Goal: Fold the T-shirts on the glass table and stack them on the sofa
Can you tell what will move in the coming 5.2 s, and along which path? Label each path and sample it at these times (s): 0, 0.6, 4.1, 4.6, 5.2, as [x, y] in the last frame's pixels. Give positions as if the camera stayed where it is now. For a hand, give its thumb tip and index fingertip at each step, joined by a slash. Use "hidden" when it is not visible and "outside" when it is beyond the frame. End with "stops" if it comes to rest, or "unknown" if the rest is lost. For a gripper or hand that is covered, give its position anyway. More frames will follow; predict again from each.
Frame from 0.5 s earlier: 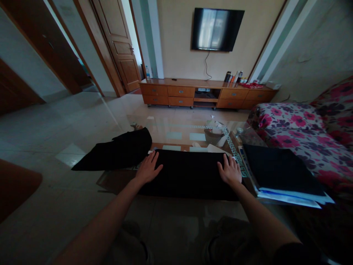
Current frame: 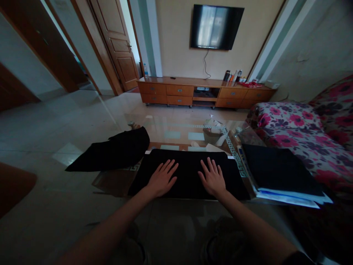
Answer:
left hand: [176, 178]/[179, 165] [188, 184]/[191, 171] unknown
right hand: [200, 173]/[202, 162] [193, 179]/[192, 165] [198, 164]/[199, 162] [206, 167]/[206, 169] [207, 170]/[208, 164]

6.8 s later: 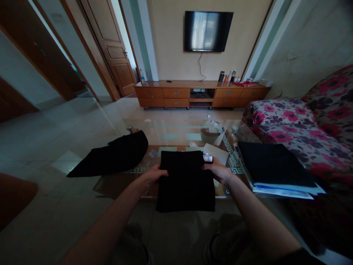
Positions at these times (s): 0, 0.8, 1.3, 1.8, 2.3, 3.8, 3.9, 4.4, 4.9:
folded black T-shirt with white tag: [186, 180] [189, 178] [189, 182] [196, 203] [199, 207] [191, 178] [189, 177] [189, 180] [188, 212]
left hand: [168, 175]/[170, 169] [167, 160]/[168, 158] [160, 162]/[165, 165] [186, 203]/[187, 197] [191, 206]/[190, 205] [171, 163]/[173, 161] [169, 161]/[172, 159] [171, 164]/[173, 160] [188, 188]/[188, 174]
right hand: [203, 168]/[201, 160] [210, 165]/[209, 153] [213, 163]/[211, 156] [197, 180]/[197, 174] [193, 188]/[193, 183] [217, 158]/[213, 158] [214, 160]/[211, 161] [215, 156]/[216, 165] [190, 198]/[187, 190]

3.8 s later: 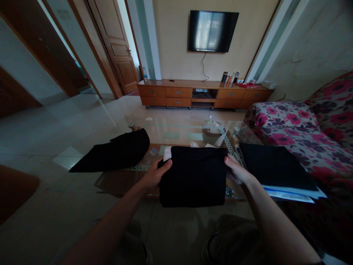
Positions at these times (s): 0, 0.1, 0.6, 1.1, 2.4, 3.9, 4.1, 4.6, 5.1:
folded black T-shirt with white tag: [193, 177] [191, 175] [191, 178] [190, 209] [300, 151] [280, 164] [277, 165] stops
left hand: [173, 161]/[175, 160] [171, 159]/[174, 157] [173, 162]/[174, 159] [189, 187]/[190, 173] [180, 205]/[184, 196] [183, 204]/[187, 197] [183, 204]/[188, 198] [180, 203]/[184, 197] [179, 203]/[183, 197]
right hand: [219, 157]/[214, 157] [216, 159]/[212, 161] [217, 156]/[218, 165] [191, 196]/[188, 188] [294, 121]/[303, 121] [298, 148]/[304, 146] [294, 151]/[308, 150] [249, 166]/[253, 156] [245, 178]/[254, 167]

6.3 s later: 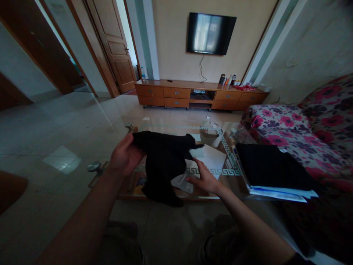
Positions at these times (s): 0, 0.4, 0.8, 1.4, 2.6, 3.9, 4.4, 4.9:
black T-shirt with pink and white logo: [164, 158] [179, 164] [183, 167] [184, 166] [184, 161] [180, 176] [180, 178] [180, 180]
left hand: [134, 136]/[140, 135] [148, 144]/[150, 144] [181, 180]/[174, 172] [179, 167]/[179, 163] [168, 171]/[175, 162] [168, 166]/[172, 145] [162, 164]/[169, 158] [163, 170]/[165, 161]
right hand: [189, 179]/[192, 158] [201, 157]/[200, 157] [197, 168]/[204, 150] [197, 162]/[199, 150] [203, 171]/[208, 153] [195, 172]/[187, 167] [201, 178]/[193, 168] [214, 171]/[207, 169]

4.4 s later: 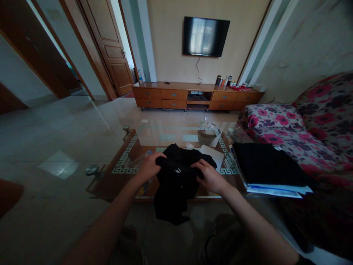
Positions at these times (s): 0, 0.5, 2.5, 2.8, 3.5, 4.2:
black T-shirt with pink and white logo: [178, 178] [178, 179] hidden hidden [180, 160] [179, 167]
right hand: [199, 178]/[191, 168] [211, 170]/[204, 169] unknown

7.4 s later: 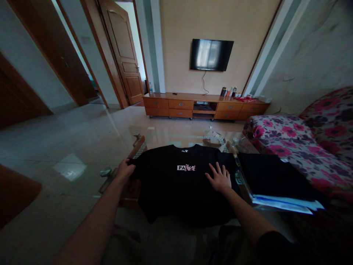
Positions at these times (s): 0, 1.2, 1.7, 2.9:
left hand: [136, 165]/[133, 159] [147, 179]/[157, 166] [146, 176]/[148, 172] [153, 183]/[155, 166]

